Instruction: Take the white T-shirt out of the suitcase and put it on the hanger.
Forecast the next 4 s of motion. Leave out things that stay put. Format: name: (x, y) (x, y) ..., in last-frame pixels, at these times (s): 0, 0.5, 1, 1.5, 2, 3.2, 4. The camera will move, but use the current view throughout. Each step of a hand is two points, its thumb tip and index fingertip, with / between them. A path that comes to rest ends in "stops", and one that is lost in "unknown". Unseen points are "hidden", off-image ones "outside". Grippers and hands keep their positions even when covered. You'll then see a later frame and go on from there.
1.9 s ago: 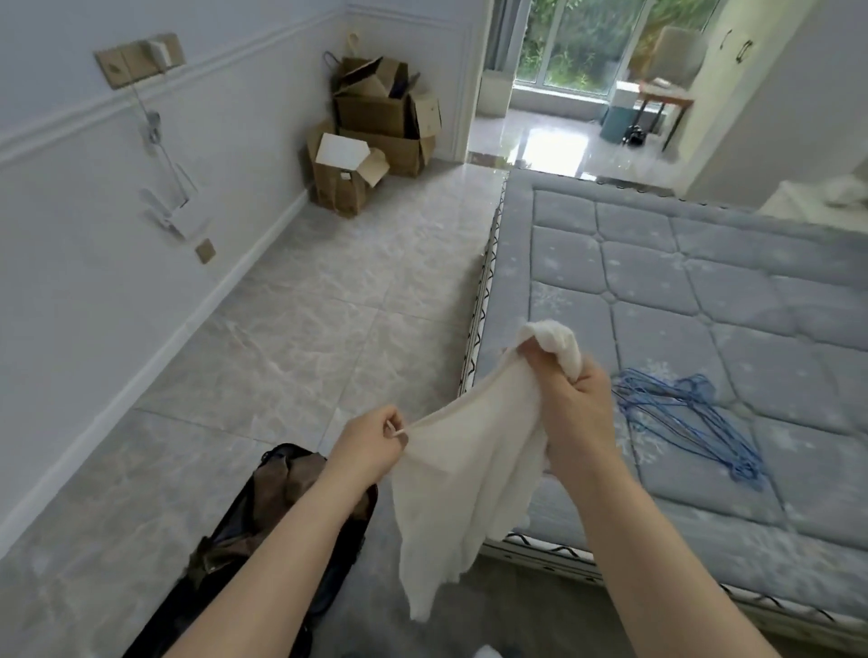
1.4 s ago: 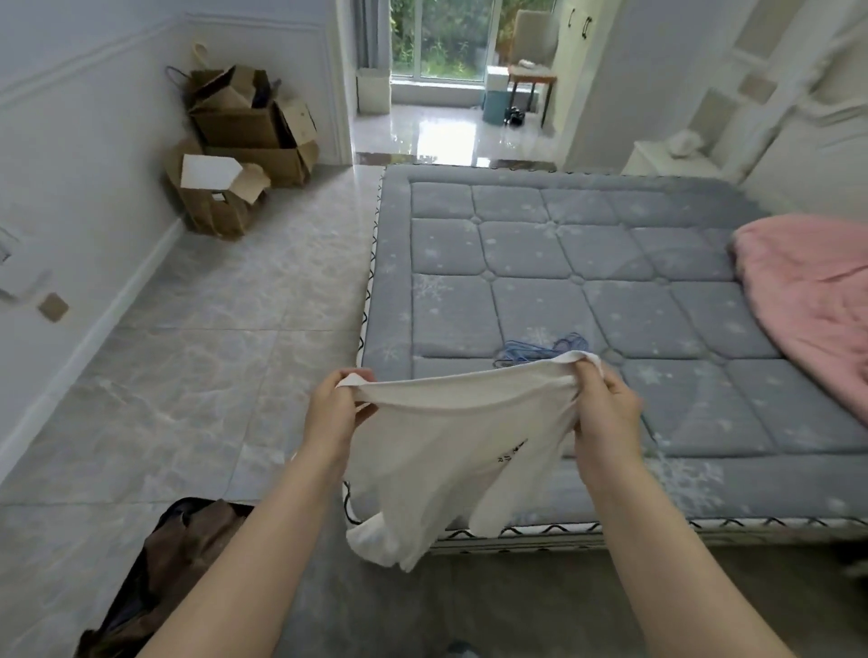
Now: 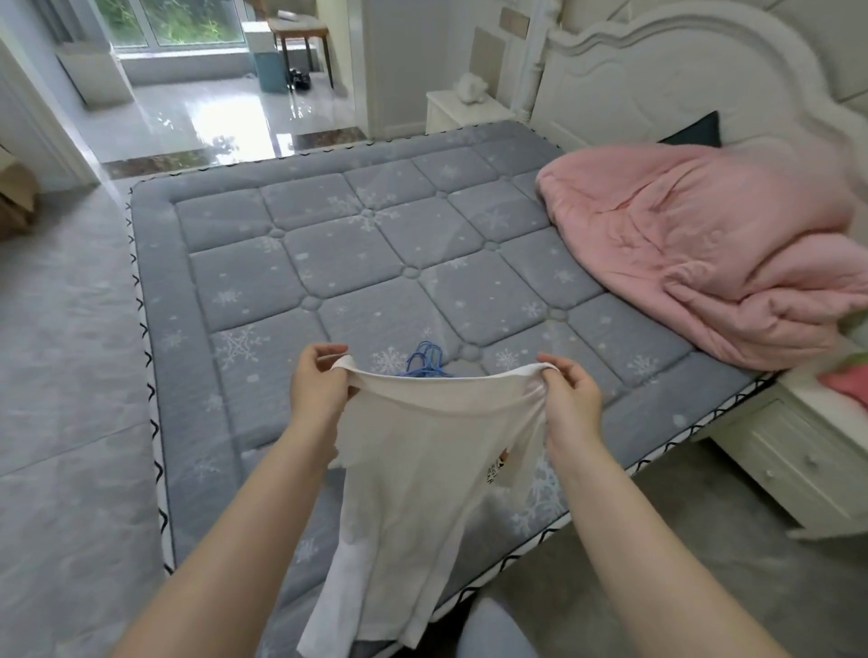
white T-shirt with bear print: (414, 482) (440, 464) (447, 425) (439, 423) (444, 430) (437, 466) (388, 465)
blue wire hanger: (427, 364) (427, 364) (427, 364) (422, 382) (411, 370) (415, 375) (370, 359)
left hand: (345, 358)/(344, 349) (383, 389)/(386, 382) (400, 390)/(400, 385) (399, 395)/(403, 391) (391, 386)/(400, 386) (343, 405)/(342, 415) (285, 346)/(289, 356)
right hand: (542, 371)/(538, 358) (516, 403)/(503, 396) (467, 383)/(463, 382) (464, 370)/(460, 371) (433, 374)/(439, 384) (449, 358)/(470, 365) (412, 340)/(441, 353)

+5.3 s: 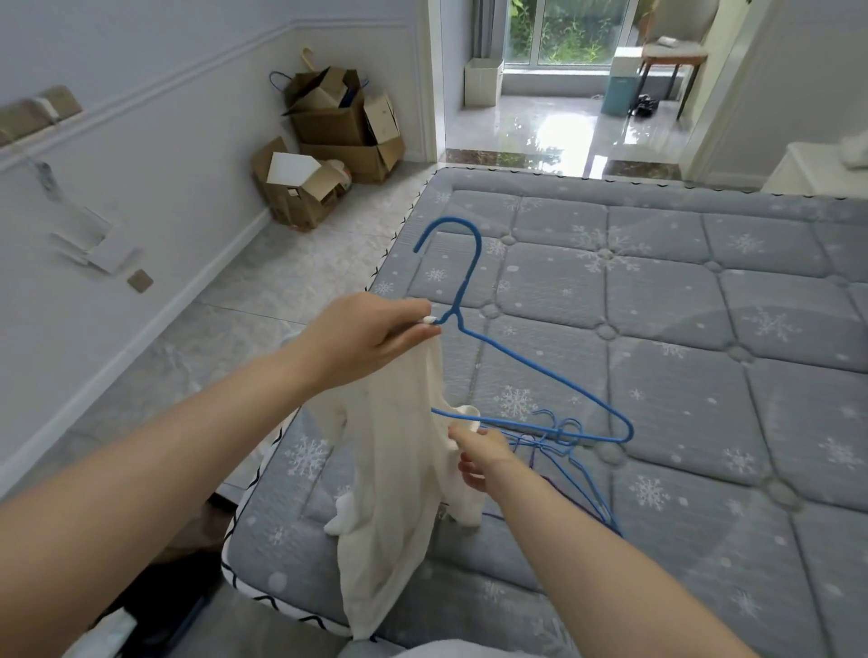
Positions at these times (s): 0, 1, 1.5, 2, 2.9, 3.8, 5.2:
white T-shirt with bear print: (393, 461) (427, 469) (399, 452) (238, 419) outside hidden hidden
blue wire hanger: (468, 373) (444, 368) (415, 331) (246, 240) outside hidden hidden
left hand: (430, 325)/(398, 329) (414, 346)/(384, 347) (392, 319)/(357, 333) (99, 313)/(63, 235) unknown
right hand: (444, 432)/(458, 441) (533, 367)/(521, 381) (472, 344)/(443, 339) (317, 230)/(330, 254) outside unknown

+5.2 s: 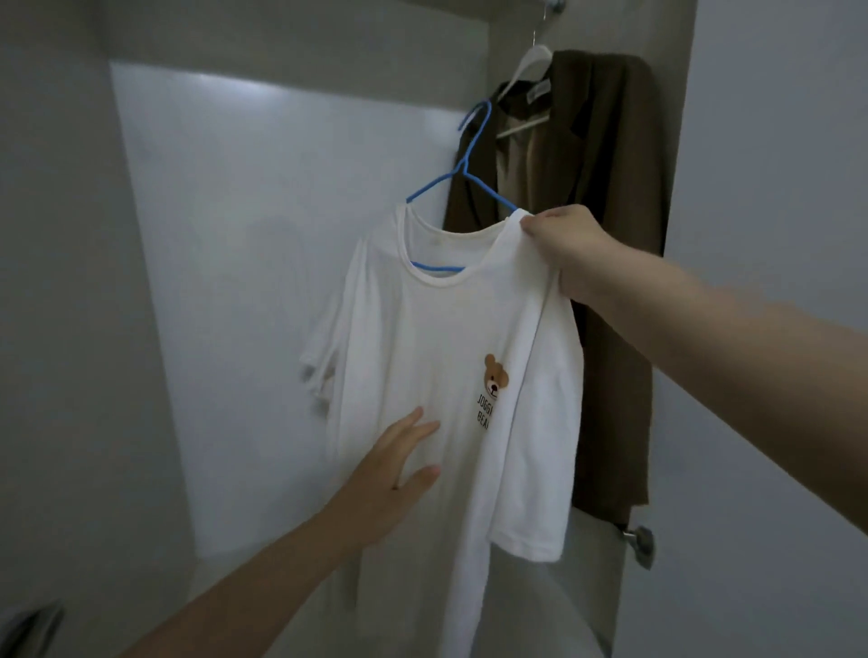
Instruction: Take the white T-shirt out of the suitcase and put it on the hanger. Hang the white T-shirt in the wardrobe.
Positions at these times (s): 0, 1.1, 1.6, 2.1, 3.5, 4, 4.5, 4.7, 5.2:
white T-shirt with bear print: (448, 414) hidden hidden (498, 266) (473, 278) (540, 432) hidden hidden hidden
blue wire hanger: (461, 204) hidden hidden (479, 66) hidden hidden hidden hidden hidden
left hand: (437, 463)/(441, 421) (471, 316)/(470, 294) (453, 307)/(456, 287) (437, 286)/(439, 267) (572, 454)/(583, 453) outside unknown

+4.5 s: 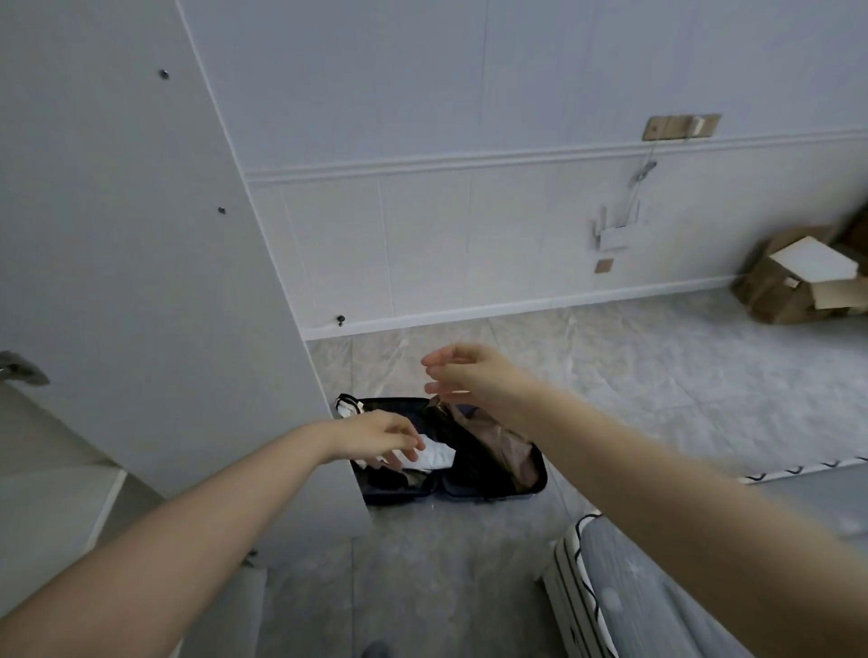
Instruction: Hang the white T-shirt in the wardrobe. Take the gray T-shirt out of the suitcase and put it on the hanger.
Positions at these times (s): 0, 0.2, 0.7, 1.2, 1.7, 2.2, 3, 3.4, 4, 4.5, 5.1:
gray T-shirt with black trim and red letters: (414, 454) (414, 454) (414, 454) (414, 454) (414, 454) (414, 454) (407, 437) (444, 420) (474, 383) (491, 411) (611, 464)
left hand: (416, 440)/(422, 448) (437, 404)/(442, 397) (416, 328)/(415, 327) (393, 358)/(394, 360) (391, 420)/(395, 419) (394, 444)/(395, 439) (402, 391)/(408, 396) (429, 366)/(425, 357) (459, 303)/(466, 306) (512, 298)/(510, 304) (613, 342)/(612, 342)
right hand: (433, 373)/(424, 367) (459, 358)/(451, 353) (453, 299)/(449, 296) (454, 365)/(444, 363) (448, 429)/(438, 421) (423, 445)/(416, 423) (419, 388)/(423, 407) (449, 360)/(448, 364) (477, 322)/(468, 314) (541, 343)/(535, 334) (726, 424)/(704, 419)

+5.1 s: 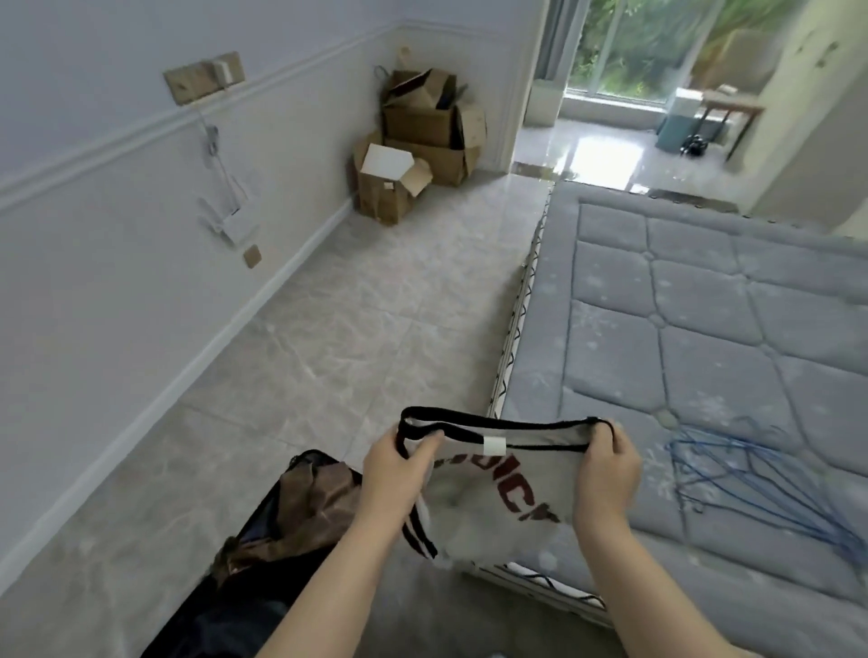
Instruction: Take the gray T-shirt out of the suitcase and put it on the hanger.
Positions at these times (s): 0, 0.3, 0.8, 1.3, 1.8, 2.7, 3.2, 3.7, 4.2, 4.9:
gray T-shirt with black trim and red letters: (491, 495) (596, 526) outside outside outside (828, 564) (799, 551) (794, 557) (813, 534) (685, 480)
blue wire hanger: (762, 486) (762, 486) (762, 486) (762, 486) (762, 486) (762, 486) (762, 486) (768, 460) (817, 445) (825, 415)
left hand: (440, 428)/(438, 428) (577, 435)/(566, 455) (845, 496)/(855, 490) (860, 444)/outside outside (813, 457)/(813, 455) (783, 467)/(787, 466) (758, 462)/(762, 464) (799, 416)/(789, 428) (675, 335)/(665, 338)
right hand: (598, 430)/(593, 447) (736, 475)/(744, 499) outside outside outside outside (819, 497)/(831, 480) (827, 470)/(825, 477) outside outside

